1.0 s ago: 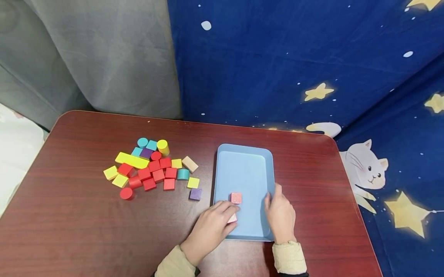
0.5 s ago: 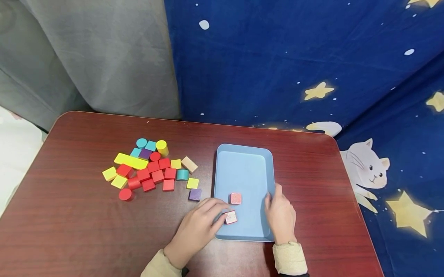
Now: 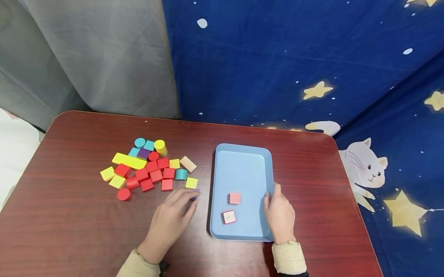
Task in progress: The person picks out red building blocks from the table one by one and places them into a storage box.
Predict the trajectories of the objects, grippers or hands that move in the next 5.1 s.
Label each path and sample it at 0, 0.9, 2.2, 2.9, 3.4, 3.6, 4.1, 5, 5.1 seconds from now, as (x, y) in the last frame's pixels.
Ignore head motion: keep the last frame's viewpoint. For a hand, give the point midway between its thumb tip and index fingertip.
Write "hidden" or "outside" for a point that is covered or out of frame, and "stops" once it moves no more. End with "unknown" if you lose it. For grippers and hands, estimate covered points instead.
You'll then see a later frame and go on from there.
red cube with cream printed face: (166, 185) (166, 185) (170, 187) (172, 187) (174, 191) (174, 191) (178, 194) (188, 199) (192, 200)
left hand: (194, 200) (167, 192) (170, 192) (170, 192) (172, 194) (173, 195) (177, 197) (187, 201) (191, 203)

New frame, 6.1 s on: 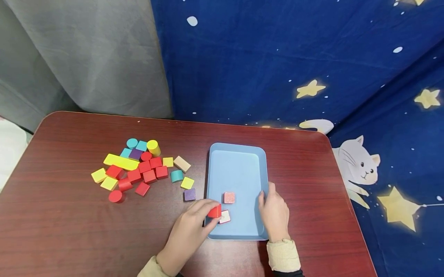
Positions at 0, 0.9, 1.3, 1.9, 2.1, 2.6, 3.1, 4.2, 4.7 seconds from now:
red cube with pale printed face: (224, 217) (224, 217) (223, 222) (222, 230) (223, 230) (225, 230) (221, 228) stops
red cube with cream printed face: (214, 211) (225, 210) (226, 208) (228, 209) (229, 209) (231, 209) (230, 209) stops
left hand: (214, 214) (225, 213) (225, 210) (226, 210) (226, 210) (228, 211) (228, 210) (213, 209) (184, 204)

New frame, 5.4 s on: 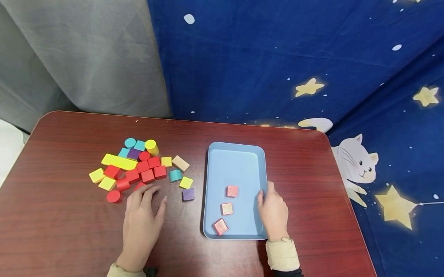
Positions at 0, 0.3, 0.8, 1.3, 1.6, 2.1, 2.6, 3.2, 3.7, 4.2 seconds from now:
red cube with pink printed face: (139, 185) (141, 187) (143, 190) (141, 192) (142, 193) (159, 198) (171, 200) (211, 210) (220, 209) hidden
left hand: (157, 197) (154, 194) (153, 194) (147, 197) (149, 199) (159, 199) (173, 200) (212, 213) (221, 217) (219, 213)

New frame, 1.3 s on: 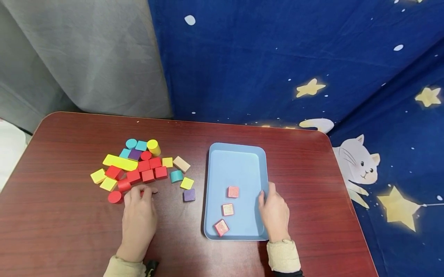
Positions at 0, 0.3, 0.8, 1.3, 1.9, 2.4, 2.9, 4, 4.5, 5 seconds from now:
red cube with pink printed face: (142, 192) (143, 193) (160, 198) (172, 201) (211, 210) (221, 210) hidden hidden hidden hidden
left hand: (148, 198) (150, 200) (160, 199) (174, 201) (213, 214) (222, 217) (220, 214) (222, 207) stops

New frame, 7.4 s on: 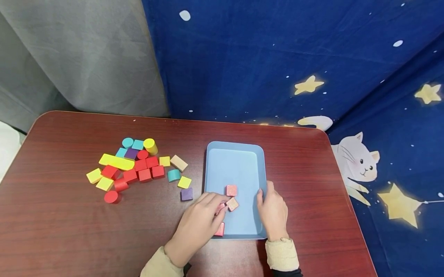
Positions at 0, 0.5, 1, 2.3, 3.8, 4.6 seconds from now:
red cube block: (158, 172) (158, 172) (158, 172) (162, 172) (167, 185) (174, 204)
left hand: (222, 206) (210, 206) (186, 201) (160, 175) (165, 189) (174, 206)

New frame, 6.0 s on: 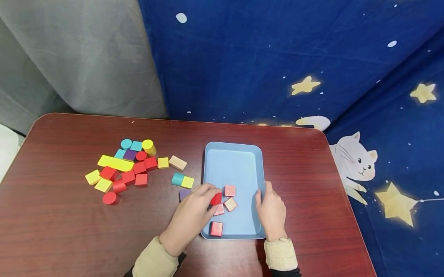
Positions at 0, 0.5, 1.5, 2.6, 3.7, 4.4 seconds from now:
red cube block: (216, 199) (223, 187) hidden hidden (220, 182) (220, 182)
left hand: (215, 202) (219, 189) (219, 182) (220, 182) (156, 184) (143, 180)

